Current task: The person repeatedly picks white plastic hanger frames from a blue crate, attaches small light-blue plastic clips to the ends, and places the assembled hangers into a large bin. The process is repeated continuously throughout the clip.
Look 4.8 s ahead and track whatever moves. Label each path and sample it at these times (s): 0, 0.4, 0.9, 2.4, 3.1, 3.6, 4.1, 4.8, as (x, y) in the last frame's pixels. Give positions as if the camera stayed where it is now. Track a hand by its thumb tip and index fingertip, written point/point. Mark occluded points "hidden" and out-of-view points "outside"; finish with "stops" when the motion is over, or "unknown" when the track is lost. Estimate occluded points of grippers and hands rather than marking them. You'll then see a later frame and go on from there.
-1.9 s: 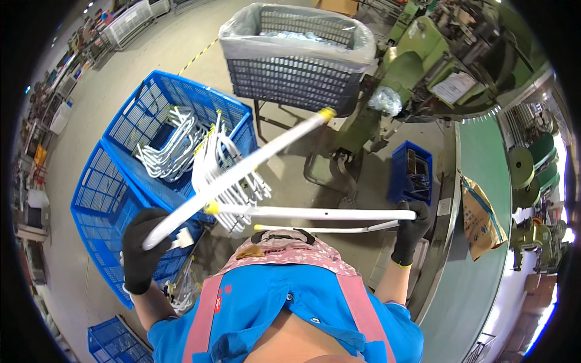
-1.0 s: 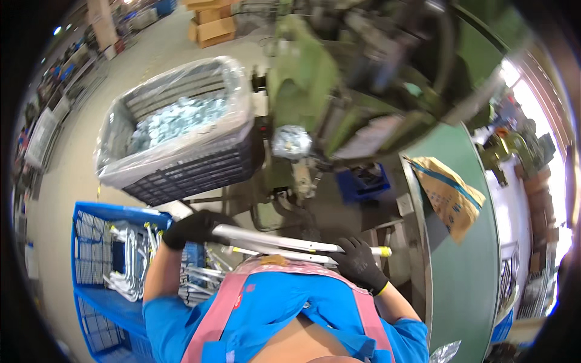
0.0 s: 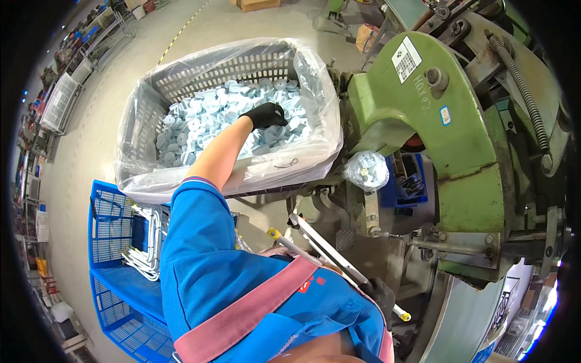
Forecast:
white hinged tube frame with orange button: (334, 253) (333, 251) (341, 253) (382, 247) (369, 222) (366, 219) (375, 225) (363, 221)
white U-shaped tube with yellow tips: (300, 251) (296, 249) (305, 251) (374, 265) (364, 242) (363, 238) (370, 245) (372, 217)
left hand: (285, 123)/(281, 121) (273, 107)/(277, 101) (271, 97)/(269, 94) (328, 250)/(327, 233) (326, 238)/(316, 225) (325, 236)/(313, 226) (317, 233)/(314, 223) (315, 232)/(310, 223)
right hand: (361, 290)/(363, 287) (362, 286)/(363, 284) (365, 288)/(368, 283) (413, 251)/(413, 248) (409, 224)/(403, 218) (404, 223)/(399, 218) (417, 241)/(414, 234) (413, 234)/(413, 224)

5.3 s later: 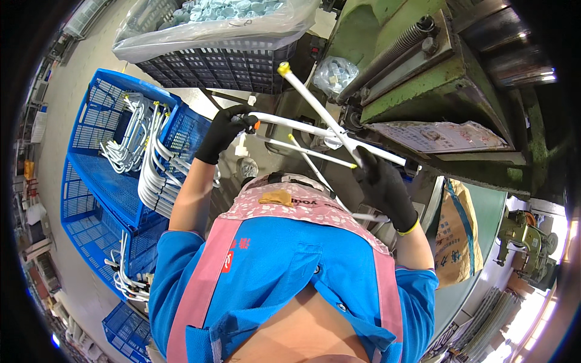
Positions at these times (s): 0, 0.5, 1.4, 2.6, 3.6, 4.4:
white U-shaped tube with yellow tips: (325, 116) (329, 119) (328, 125) (317, 128) (321, 124) (326, 119)
light-blue round plastic clip: hidden hidden (311, 147) (338, 139) (343, 139) (349, 138)
left hand: (254, 120)/(256, 112) (259, 112)/(258, 101) (312, 153)/(323, 129) (282, 121)/(292, 107) (287, 114)/(293, 108) (289, 108)/(301, 100)
right hand: (357, 172)/(359, 149) (339, 176)/(345, 152) (345, 163)/(366, 138) (363, 155)/(370, 149) (367, 156)/(371, 155) (373, 162)/(381, 157)

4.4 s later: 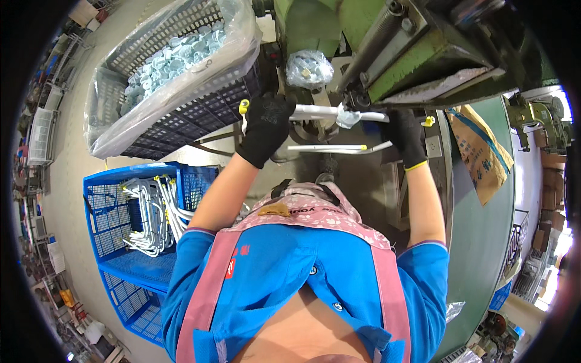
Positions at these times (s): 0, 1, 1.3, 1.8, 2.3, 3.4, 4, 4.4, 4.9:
white hinged tube frame with orange button: (325, 116) (328, 175) (317, 160) (308, 185) (307, 181) (312, 186) (307, 185) (331, 175) (341, 158)
white U-shaped tube with yellow tips: (320, 110) (351, 169) (312, 156) (301, 174) (307, 172) (307, 176) (296, 172) (324, 167) (337, 150)
light-blue round plastic clip: hidden hidden hidden hidden hidden hidden (233, 50) (336, 118) (340, 122)
left hand: (284, 118)/(290, 106) (300, 159)/(297, 149) (232, 152)/(231, 154) (183, 72)/(183, 71) (200, 72)/(198, 69) (198, 61)/(199, 61) (235, 60)/(231, 47) (334, 129)/(328, 108) (324, 134)/(316, 116)
right hand: (378, 124)/(382, 117) (369, 187)/(368, 182) (374, 180)/(371, 173) (356, 188)/(358, 176) (363, 208)/(361, 196) (362, 212)/(359, 203) (352, 194)/(353, 184) (358, 174)/(357, 163) (376, 152)/(370, 138)

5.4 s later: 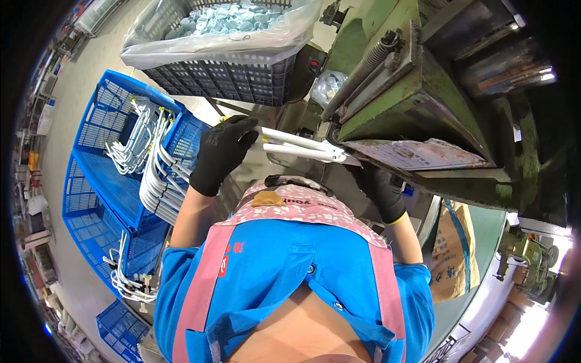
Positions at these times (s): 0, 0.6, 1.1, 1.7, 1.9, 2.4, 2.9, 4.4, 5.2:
white hinged tube frame with orange button: (309, 152) (307, 149) (306, 144) (309, 145) (303, 142) (301, 139) (300, 137) (317, 147) (316, 144)
white U-shaped tube with yellow tips: (304, 142) (302, 139) (302, 137) (302, 138) (296, 133) (294, 131) (294, 129) (316, 141) (314, 138)
light-blue round plastic clip: hidden (308, 166) (309, 166) (302, 164) (302, 162) (304, 162) hidden (299, 158) (298, 158)
light-blue round plastic clip: hidden hidden hidden hidden hidden (302, 202) (311, 171) (336, 155) (335, 154)
left hand: (253, 135)/(255, 123) (257, 130)/(257, 120) (257, 125)/(255, 118) (261, 130)/(258, 118) (280, 152)/(292, 153) (298, 203)/(314, 185) (314, 187)/(316, 155) (280, 123)/(278, 120) (283, 123)/(281, 120)
right hand: (348, 166)/(352, 148) (351, 167)/(351, 150) (377, 148)/(356, 142) (350, 172)/(353, 157) (350, 172)/(355, 157) (347, 169)/(353, 157) (345, 170)/(351, 154) (357, 181)/(367, 174) (358, 178)/(366, 170)

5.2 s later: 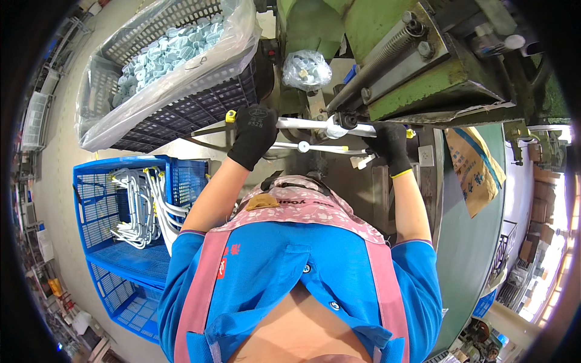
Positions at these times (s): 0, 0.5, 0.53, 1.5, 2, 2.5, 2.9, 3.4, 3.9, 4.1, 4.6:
white hinged tube frame with orange button: (313, 126) (315, 142) (314, 146) (245, 324) outside outside outside outside (335, 362) (334, 362) outside
white U-shaped tube with yellow tips: (309, 122) (310, 138) (308, 142) (196, 319) outside outside outside outside outside outside outside
light-blue round plastic clip: (304, 146) hidden hidden hidden outside outside outside outside outside outside hidden
light-blue round plastic clip: (335, 126) (341, 146) (338, 152) outside outside outside outside outside outside outside outside
left hand: (274, 123)/(271, 121) (264, 146)/(271, 131) (264, 152)/(271, 137) (325, 298)/(296, 330) outside outside outside outside outside outside outside
right hand: (364, 137)/(368, 127) (370, 153)/(369, 135) (368, 158)/(367, 142) (289, 343)/(272, 342) outside outside outside outside outside outside outside

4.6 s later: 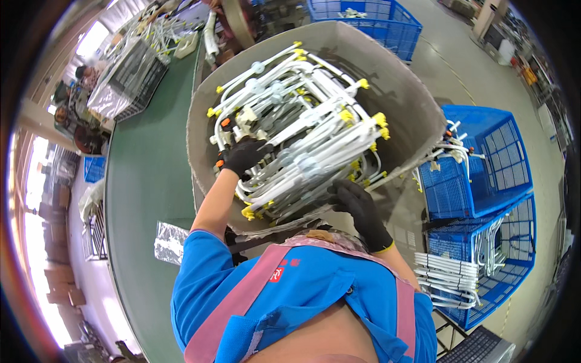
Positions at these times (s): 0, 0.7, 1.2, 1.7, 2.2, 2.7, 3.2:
white hinged tube frame with orange button: hidden (458, 150) (458, 150) (458, 150) (458, 150) (470, 155) (507, 169)
left hand: (269, 148)/(264, 143) outside (452, 353)/(448, 345) (514, 290)/(502, 295) (487, 179)/(486, 180) (472, 154)/(468, 158) (504, 168)/(503, 163)
right hand: (343, 193)/(335, 185) (428, 258)/(430, 259) (432, 267)/(433, 269) (445, 234)/(445, 238) (440, 262)/(436, 265) (406, 293)/(400, 295) (459, 267)/(458, 268)

